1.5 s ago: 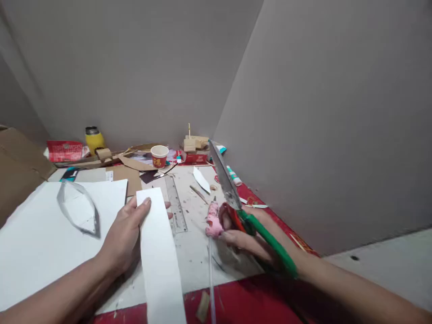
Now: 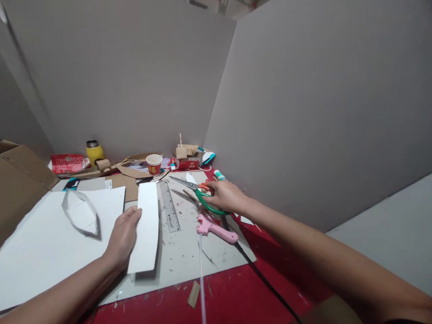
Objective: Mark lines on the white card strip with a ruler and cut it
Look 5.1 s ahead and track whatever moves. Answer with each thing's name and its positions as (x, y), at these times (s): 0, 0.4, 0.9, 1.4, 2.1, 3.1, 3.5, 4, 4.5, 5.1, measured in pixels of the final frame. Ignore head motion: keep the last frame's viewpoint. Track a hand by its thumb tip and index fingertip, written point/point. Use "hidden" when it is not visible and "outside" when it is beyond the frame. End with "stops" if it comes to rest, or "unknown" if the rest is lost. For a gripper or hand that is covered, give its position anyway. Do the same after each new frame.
scissors with green and orange handles: (202, 192) (214, 189) (216, 188) (205, 182) (222, 192) stops
white card strip: (145, 227) (160, 236) (162, 239) (161, 240) (165, 252) stops
red pencil: hidden hidden hidden hidden hidden hidden hidden (102, 247) (102, 247) (118, 246)
white card boat hull: (80, 213) (80, 213) (80, 213) (80, 213) (80, 213) (80, 213) (80, 213) (70, 202) (80, 203) (80, 203)
large white card sheet: (57, 243) (57, 243) (57, 243) (57, 243) (57, 243) (57, 243) (52, 244) (56, 226) stops
left hand: (146, 210)/(147, 216) (156, 219)/(152, 223) (159, 220)/(156, 223) (159, 225)/(158, 212) (160, 220)/(154, 206) (102, 288)/(111, 256) (90, 273)/(110, 258) (42, 257)/(52, 246) (110, 265)/(105, 272) (129, 228)/(126, 220)
right hand: (202, 197)/(207, 196) (220, 189)/(220, 184) (222, 190)/(222, 186) (208, 188)/(209, 187) (244, 184)/(242, 187) (222, 212)/(224, 210) (226, 216)/(226, 212) (225, 219)/(223, 216) (219, 238)/(213, 235) (212, 251)/(207, 250)

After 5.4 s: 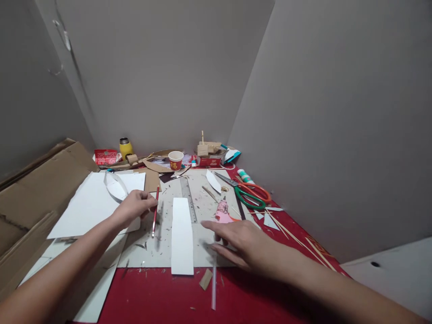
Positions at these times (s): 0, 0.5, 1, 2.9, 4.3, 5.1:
white card strip: (182, 236) (182, 236) (182, 236) (167, 214) (180, 239) (189, 247)
red pencil: (155, 212) (229, 228) (237, 217) (185, 174) (189, 192) (187, 187)
white card boat hull: (115, 186) (115, 186) (115, 186) (177, 238) (167, 230) hidden
left hand: (161, 201)/(156, 208) (198, 210)/(193, 213) (180, 214)/(176, 200) (174, 207)/(176, 205) (172, 212)/(178, 215) (169, 215)/(180, 206)
right hand: (214, 243)/(203, 227) (219, 235)/(208, 224) (225, 227)/(215, 217) (173, 185)/(180, 183) (184, 207)/(189, 206) (182, 210)/(184, 200)

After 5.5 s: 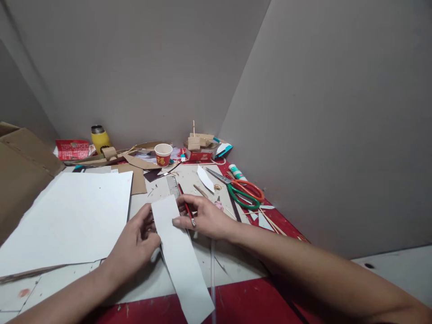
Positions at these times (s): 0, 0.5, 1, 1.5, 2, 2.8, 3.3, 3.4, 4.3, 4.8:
white card strip: (181, 257) (186, 258) (175, 271) (170, 264) (162, 231) (163, 234) (162, 230) (162, 231) (207, 194) (183, 243)
red pencil: (186, 204) (200, 216) (193, 215) (184, 202) (204, 204) (179, 250) (184, 251) (187, 252) (270, 215) (251, 263)
white card boat hull: hidden (178, 218) (166, 208) (160, 194) (142, 235) (143, 239) (129, 228) (126, 227) (103, 210) (92, 204)
left hand: (161, 233)/(172, 206) (167, 265)/(177, 219) (168, 231)/(170, 219) (164, 217)/(162, 206) (159, 211)/(154, 200) (157, 221)/(157, 213) (152, 208)/(151, 199) (149, 205)/(151, 198) (108, 186)/(105, 183) (147, 195)/(144, 187)
right hand: (173, 224)/(173, 213) (185, 240)/(181, 224) (174, 238)/(178, 225) (171, 216)/(170, 210) (182, 217)/(177, 204) (173, 275)/(149, 266) (177, 305)/(160, 291) (180, 301)/(164, 289) (236, 217)/(240, 212) (223, 305)/(208, 305)

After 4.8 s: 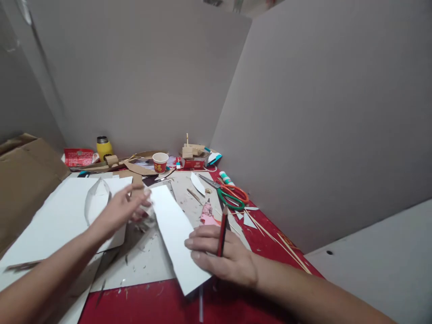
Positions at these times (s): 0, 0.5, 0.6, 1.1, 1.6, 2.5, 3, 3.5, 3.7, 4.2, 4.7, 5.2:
white card strip: (178, 238) (165, 251) (164, 255) (167, 252) (176, 257) (176, 257) (176, 257) (176, 257) (176, 257) (180, 256) (178, 253) (175, 256)
red pencil: (222, 234) (204, 205) (192, 197) (181, 191) (210, 201) (206, 222) (214, 224) (216, 222) (215, 226) (198, 230) (190, 234) (184, 229)
clear plastic ruler: (169, 187) (169, 187) (169, 187) (170, 195) (193, 207) (174, 241) (171, 240) (176, 233) (176, 235) (176, 236) (176, 227) (173, 229)
left hand: (148, 192)/(145, 188) (161, 214)/(160, 208) (161, 216)/(158, 203) (158, 211)/(156, 199) (157, 214)/(155, 195) (170, 219)/(166, 217) (165, 218)/(154, 200) (169, 226)/(171, 212) (176, 245)/(174, 215) (174, 243)/(174, 216) (176, 238)/(174, 214) (171, 247)/(174, 218)
right hand: (203, 264)/(192, 262) (193, 215)/(191, 207) (181, 213)/(184, 202) (178, 211)/(175, 199) (197, 206)/(196, 202) (196, 226)/(190, 221) (210, 231)/(194, 212) (208, 227)/(195, 212) (202, 225)/(194, 214) (194, 238)/(182, 225) (189, 249)/(177, 229) (187, 255)/(178, 236)

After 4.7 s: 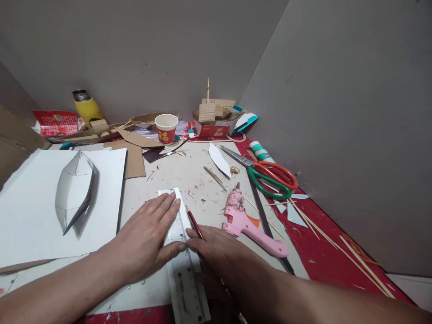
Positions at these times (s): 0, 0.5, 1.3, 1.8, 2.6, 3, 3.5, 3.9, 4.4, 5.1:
white card strip: (186, 252) (182, 257) (183, 258) (183, 260) (184, 262) stops
red pencil: (208, 252) (196, 240) (198, 235) (198, 234) (243, 258) (224, 257) (220, 258) (219, 259) stops
left hand: (183, 244)/(181, 204) (176, 256)/(181, 212) (173, 253)/(180, 209) (174, 252)/(182, 210) (178, 253)/(180, 210) (179, 250)/(183, 210) (180, 251)/(184, 211) (181, 251)/(185, 211) (182, 254)/(179, 207) (183, 259)/(178, 208)
right hand: (205, 272)/(184, 246) (201, 283)/(187, 257) (201, 279)/(187, 252) (201, 279)/(189, 253) (219, 248)/(202, 228) (207, 255)/(192, 235) (203, 272)/(187, 238) (205, 275)/(186, 238) (206, 266)/(189, 242) (204, 271)/(187, 243)

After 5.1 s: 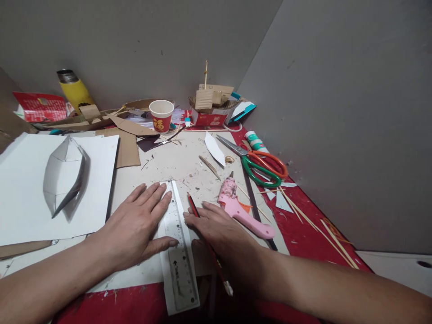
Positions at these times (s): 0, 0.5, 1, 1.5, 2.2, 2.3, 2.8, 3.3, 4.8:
white card strip: (178, 247) (178, 247) (177, 248) (180, 247) (182, 247) (179, 249) (173, 250) stops
red pencil: (209, 242) (241, 230) (241, 207) (236, 207) (211, 246) (209, 248) (208, 246) (207, 246) (211, 245)
right hand: (197, 252)/(181, 228) (215, 226)/(198, 206) (221, 199)/(202, 195) (220, 201)/(202, 196) (196, 245)/(182, 225) (195, 246)/(182, 227) (190, 246)/(181, 229) (188, 248)/(180, 229) (196, 249)/(182, 229)

